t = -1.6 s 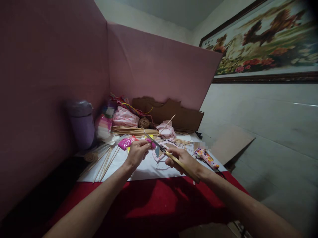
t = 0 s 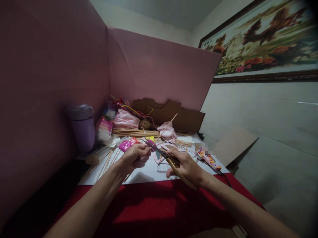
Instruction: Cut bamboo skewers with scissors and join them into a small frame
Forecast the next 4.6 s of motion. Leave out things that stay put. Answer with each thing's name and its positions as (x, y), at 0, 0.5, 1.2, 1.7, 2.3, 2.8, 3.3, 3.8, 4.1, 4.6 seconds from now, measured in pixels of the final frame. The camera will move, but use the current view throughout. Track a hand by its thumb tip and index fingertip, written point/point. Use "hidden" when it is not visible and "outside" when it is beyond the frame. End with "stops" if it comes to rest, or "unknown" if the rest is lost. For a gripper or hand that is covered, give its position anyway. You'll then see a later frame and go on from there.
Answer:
gold-handled scissors: (169, 161) (169, 161) (169, 161) (170, 162) (170, 153) (171, 155) (173, 157) (175, 160) stops
bamboo skewer: (155, 143) (155, 144) (157, 145) (156, 146) (148, 141) (155, 146) (154, 147) (135, 140) hidden hidden
left hand: (152, 154)/(144, 154) (151, 158)/(145, 157) (150, 160)/(146, 160) (152, 159)/(146, 161) (150, 142)/(149, 147) (154, 147)/(152, 154) (152, 148)/(150, 155) (140, 136)/(138, 143) (126, 142)/(126, 144) (119, 145)/(117, 144)
right hand: (164, 176)/(165, 161) (165, 179)/(165, 162) (167, 183)/(166, 158) (168, 182)/(168, 163) (174, 156)/(173, 152) (159, 145)/(157, 141) (157, 146)/(160, 149) (154, 138)/(153, 142) (154, 144)/(154, 145) (152, 146)/(151, 146)

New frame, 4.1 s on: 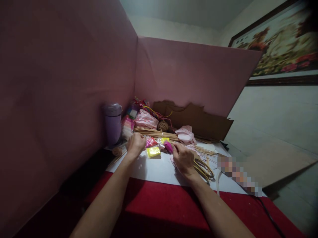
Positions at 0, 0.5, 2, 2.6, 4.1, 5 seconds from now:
bamboo skewer: hidden hidden (148, 136) (158, 141) (153, 146) (154, 150)
left hand: (146, 139)/(146, 141) (139, 141)/(137, 140) (150, 128)/(153, 138) (165, 139)/(163, 142) (156, 137)/(155, 143) (156, 136)/(155, 143)
right hand: (173, 145)/(172, 146) (171, 147)/(169, 147) (166, 152)/(163, 150) (175, 147)/(169, 144) (170, 135)/(171, 132) (192, 127)/(189, 128)

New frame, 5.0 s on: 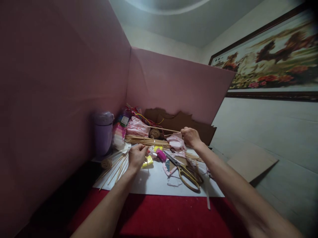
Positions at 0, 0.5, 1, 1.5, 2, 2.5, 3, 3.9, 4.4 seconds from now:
bamboo skewer: (147, 161) (151, 159) (153, 156) (154, 159) (156, 158) (155, 147) (156, 156) (159, 155) (159, 154)
bamboo skewer: (166, 130) (149, 140) (151, 144) (159, 138) (161, 136) (169, 132) (159, 137) (163, 138) (165, 139)
left hand: (149, 146)/(148, 153) (154, 145)/(151, 150) (155, 144)/(152, 146) (161, 156)/(158, 157) (161, 159)/(160, 158) (159, 156)/(156, 157) (162, 154)/(157, 154) (162, 160)/(161, 161) (161, 161)/(160, 163)
right hand: (183, 135)/(180, 136) (154, 167)/(153, 170) (164, 157)/(161, 159) (196, 158)/(193, 156) (160, 167)/(157, 166) (161, 161)/(161, 167) (165, 157)/(163, 162) (157, 170)/(156, 173) (156, 172)/(155, 175)

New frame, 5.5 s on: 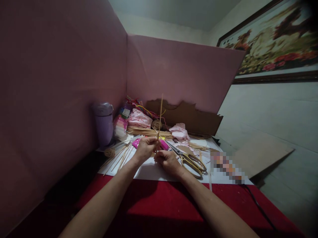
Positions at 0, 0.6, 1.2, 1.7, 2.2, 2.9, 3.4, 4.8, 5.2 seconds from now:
gold-handled scissors: (187, 159) (187, 159) (187, 159) (187, 159) (187, 159) (187, 159) (187, 159) (201, 148) (201, 161)
bamboo skewer: (160, 129) (159, 128) (161, 130) (161, 131) (157, 132) (160, 133) (158, 131) (160, 130) (164, 136)
left hand: (164, 143)/(161, 147) (161, 142)/(160, 147) (164, 142)/(163, 143) (164, 139)/(162, 146) (159, 134)/(159, 141) (164, 140)/(162, 146) (162, 139)/(163, 141) (162, 138)/(162, 145) (165, 139)/(162, 147)
right hand: (157, 159)/(156, 163) (156, 161)/(155, 162) (155, 158)/(156, 162) (155, 154)/(156, 160) (156, 158)/(155, 162) (154, 155)/(156, 161) (155, 154)/(155, 159) (200, 157)/(195, 144) (195, 174)/(195, 163)

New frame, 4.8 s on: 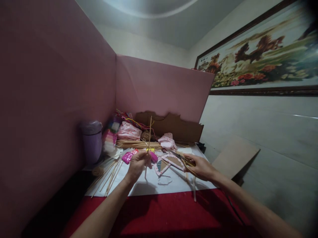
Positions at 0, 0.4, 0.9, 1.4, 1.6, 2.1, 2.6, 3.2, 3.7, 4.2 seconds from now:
gold-handled scissors: (185, 161) (183, 175) (170, 169) (169, 168) (168, 167) (167, 166) stops
bamboo skewer: (149, 147) (152, 152) stops
right hand: (185, 168)/(181, 156) (180, 187)/(181, 176) (165, 178)/(167, 172) (164, 176)/(166, 170) (162, 175)/(166, 170) (161, 174)/(164, 169) (161, 173)/(164, 169) (160, 173)/(162, 167) (159, 174)/(163, 170) (159, 175)/(162, 169)

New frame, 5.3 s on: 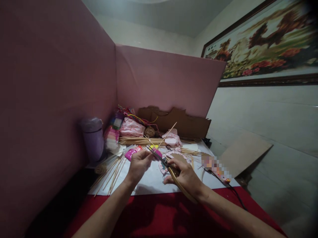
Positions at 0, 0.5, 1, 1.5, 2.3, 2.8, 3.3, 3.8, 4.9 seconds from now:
gold-handled scissors: (170, 171) (171, 170) (171, 170) (170, 171) (175, 161) (178, 168) (182, 179) stops
bamboo skewer: (157, 149) (157, 148) (155, 149) (154, 153) (150, 146) (158, 152) (159, 156) (157, 156) (142, 172)
left hand: (156, 153)/(153, 159) (157, 153)/(154, 158) (156, 153)/(153, 159) (155, 155)/(150, 162) (152, 150)/(150, 155) (157, 156)/(157, 161) (160, 160)/(158, 164) (158, 159)/(157, 164) (145, 148)/(142, 149)
right hand: (162, 182)/(167, 169) (163, 181)/(169, 169) (163, 182)/(168, 170) (164, 186)/(168, 170) (179, 163)/(178, 159) (165, 154)/(160, 147) (161, 156)/(163, 155) (159, 157)/(163, 160) (147, 162)/(150, 173)

